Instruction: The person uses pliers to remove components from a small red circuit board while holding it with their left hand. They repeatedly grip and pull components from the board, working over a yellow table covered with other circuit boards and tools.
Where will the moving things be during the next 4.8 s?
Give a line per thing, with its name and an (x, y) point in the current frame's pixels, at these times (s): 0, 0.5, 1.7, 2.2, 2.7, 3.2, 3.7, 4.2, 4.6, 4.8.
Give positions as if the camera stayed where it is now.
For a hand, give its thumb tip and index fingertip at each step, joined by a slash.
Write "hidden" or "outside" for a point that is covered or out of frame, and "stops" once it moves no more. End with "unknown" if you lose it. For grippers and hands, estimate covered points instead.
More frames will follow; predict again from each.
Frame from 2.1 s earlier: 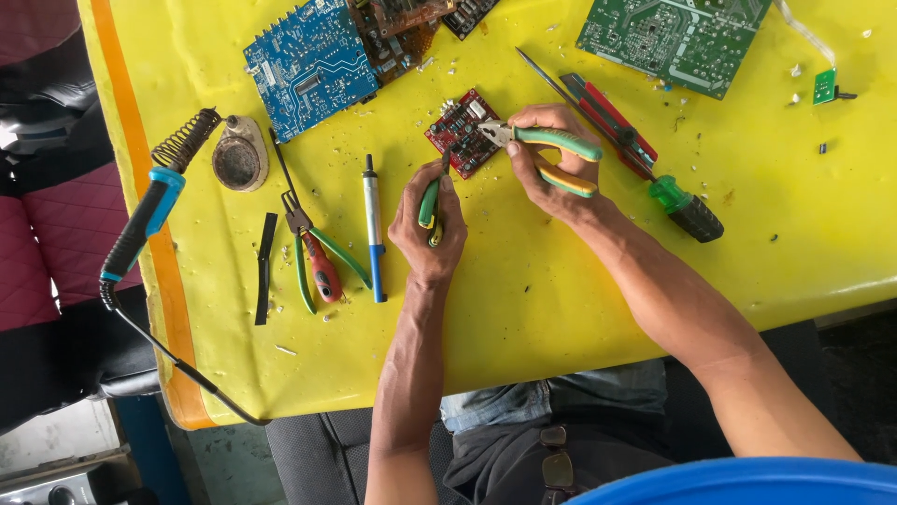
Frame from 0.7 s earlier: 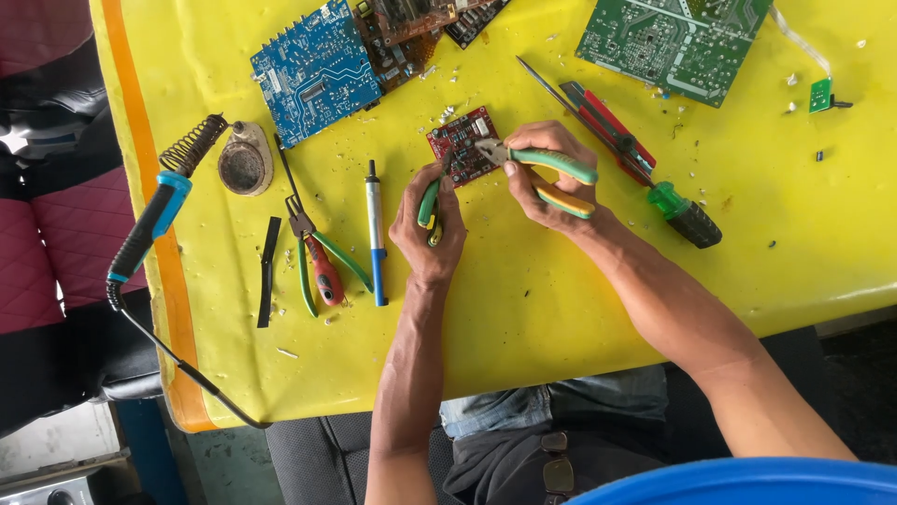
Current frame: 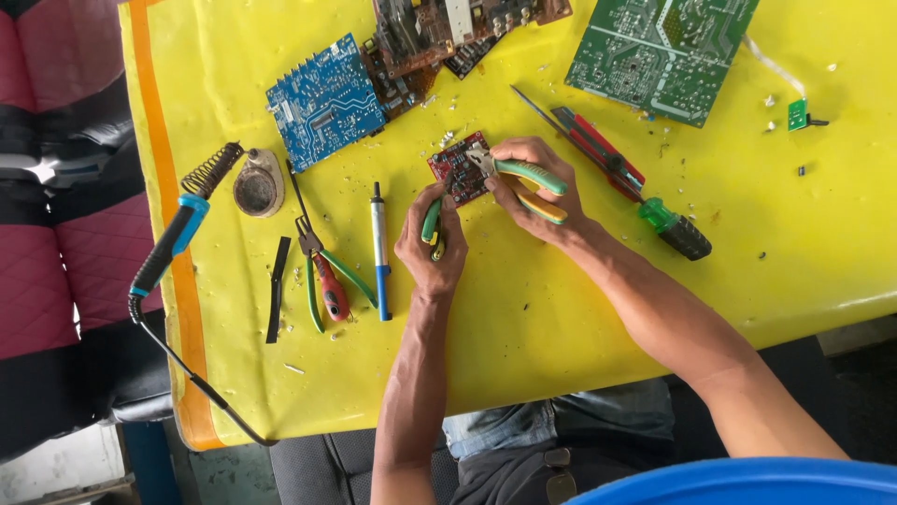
right hand: (489, 176)/(499, 156) (493, 173)/(502, 154) (502, 171)/(510, 157) (507, 172)/(512, 159) (500, 175)/(504, 162) (503, 175)/(507, 162) (498, 173)/(503, 159) stops

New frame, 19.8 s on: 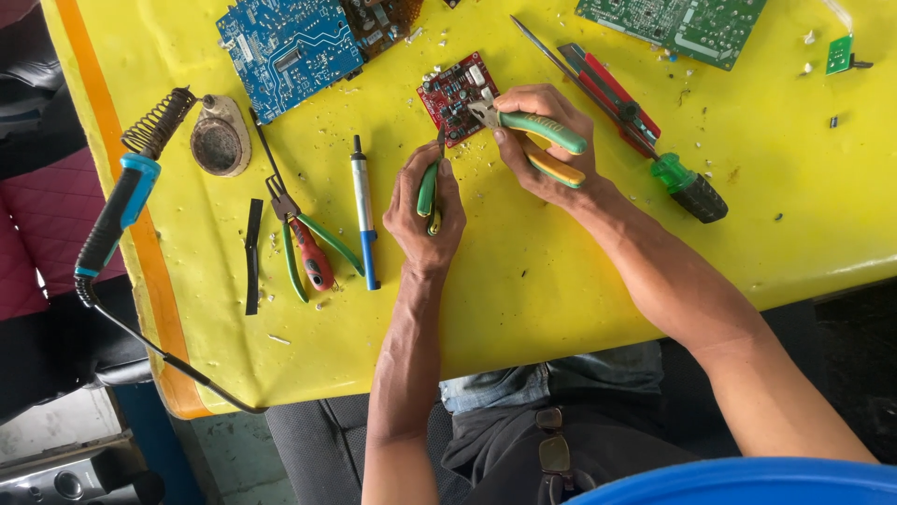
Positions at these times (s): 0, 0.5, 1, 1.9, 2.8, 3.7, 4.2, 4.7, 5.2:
green and orange combination pliers: (530, 135) (532, 139) (529, 137) (529, 137) (535, 135) (539, 122) (533, 127) (530, 92) (531, 83)
small green and yellow pliers: (430, 187) (429, 187) (431, 187) (433, 186) (420, 178) (395, 142) stops
left hand: (441, 168)/(438, 155) (441, 167)/(437, 154) (443, 168)/(440, 154) (444, 168)/(441, 153) (433, 160)/(427, 145) (408, 125)/(405, 107) stops
right hand: (495, 128)/(504, 108) (497, 128)/(506, 110) (495, 128)/(502, 109) (496, 125)/(505, 107) (500, 124)/(507, 107) (504, 115)/(512, 94) (497, 120)/(506, 98) (492, 90)/(504, 63) (497, 78)/(508, 53)

